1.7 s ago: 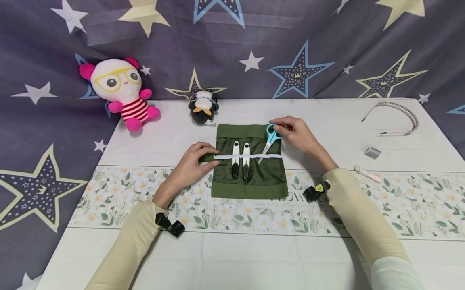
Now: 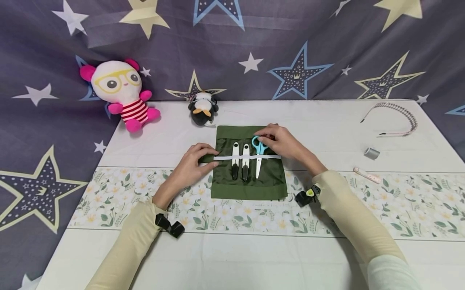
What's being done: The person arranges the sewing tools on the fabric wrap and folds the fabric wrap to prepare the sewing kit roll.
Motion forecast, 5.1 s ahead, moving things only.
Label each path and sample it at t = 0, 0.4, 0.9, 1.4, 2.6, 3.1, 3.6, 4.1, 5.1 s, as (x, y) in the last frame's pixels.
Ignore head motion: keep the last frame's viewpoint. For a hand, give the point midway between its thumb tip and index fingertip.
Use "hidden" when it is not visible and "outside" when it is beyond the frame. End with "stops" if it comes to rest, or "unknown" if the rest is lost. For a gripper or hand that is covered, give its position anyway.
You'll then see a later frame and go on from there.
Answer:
right hand: (252, 137) (251, 139) (250, 140) (251, 140) (316, 131) (346, 139) (365, 153) (370, 168) (371, 177)

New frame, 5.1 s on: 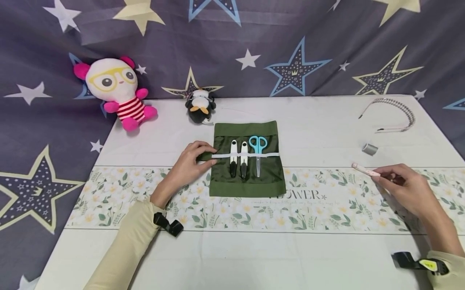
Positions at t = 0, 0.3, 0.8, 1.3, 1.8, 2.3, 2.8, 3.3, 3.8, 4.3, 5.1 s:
slim pink and white sewing tool: (365, 170) (366, 169) (366, 168) (364, 164) (355, 158) (339, 152) (327, 147) (315, 141) (305, 139) (295, 138) (272, 135)
right hand: (369, 174) (370, 172) (369, 166) (368, 162) (359, 156) (343, 150) (329, 144) (317, 137) (308, 134) (297, 132) (272, 128)

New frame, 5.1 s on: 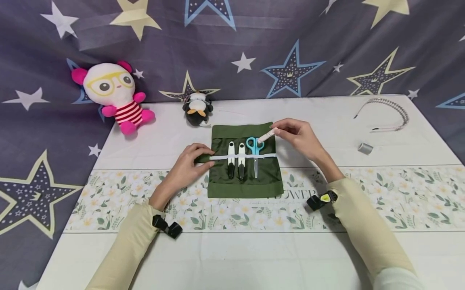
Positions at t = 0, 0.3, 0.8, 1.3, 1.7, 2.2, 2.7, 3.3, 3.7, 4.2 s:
slim pink and white sewing tool: (267, 135) (260, 136) (248, 136) (236, 138) (229, 141) (223, 147) (221, 146) (219, 147) (218, 149) (216, 152)
right hand: (269, 129) (261, 128) (249, 128) (236, 130) (228, 133) (221, 140) (218, 137) (216, 139) (213, 140) (211, 144)

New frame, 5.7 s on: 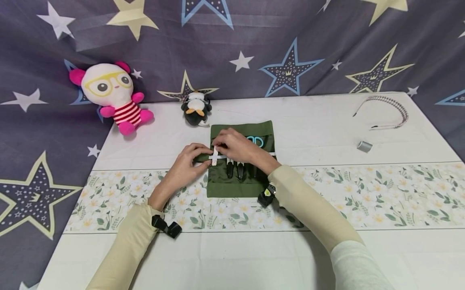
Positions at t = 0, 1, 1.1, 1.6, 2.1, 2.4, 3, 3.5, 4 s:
left hand: (208, 157) (208, 157) (208, 157) (208, 157) (212, 154) (221, 155) (243, 154) (252, 152) (256, 154)
right hand: (210, 148) (209, 150) (209, 150) (224, 140) (262, 133) (291, 134) (340, 135) (365, 140) (365, 147)

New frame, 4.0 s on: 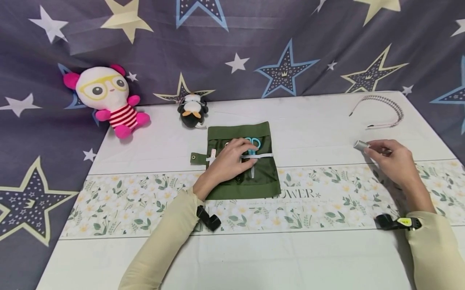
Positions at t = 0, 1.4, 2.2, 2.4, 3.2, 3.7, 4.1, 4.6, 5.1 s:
gray thread spool: (361, 146) (306, 144) (277, 143) (271, 143) (268, 147) stops
right hand: (362, 146) (307, 142) (276, 142) (270, 142) (265, 145) (262, 145) stops

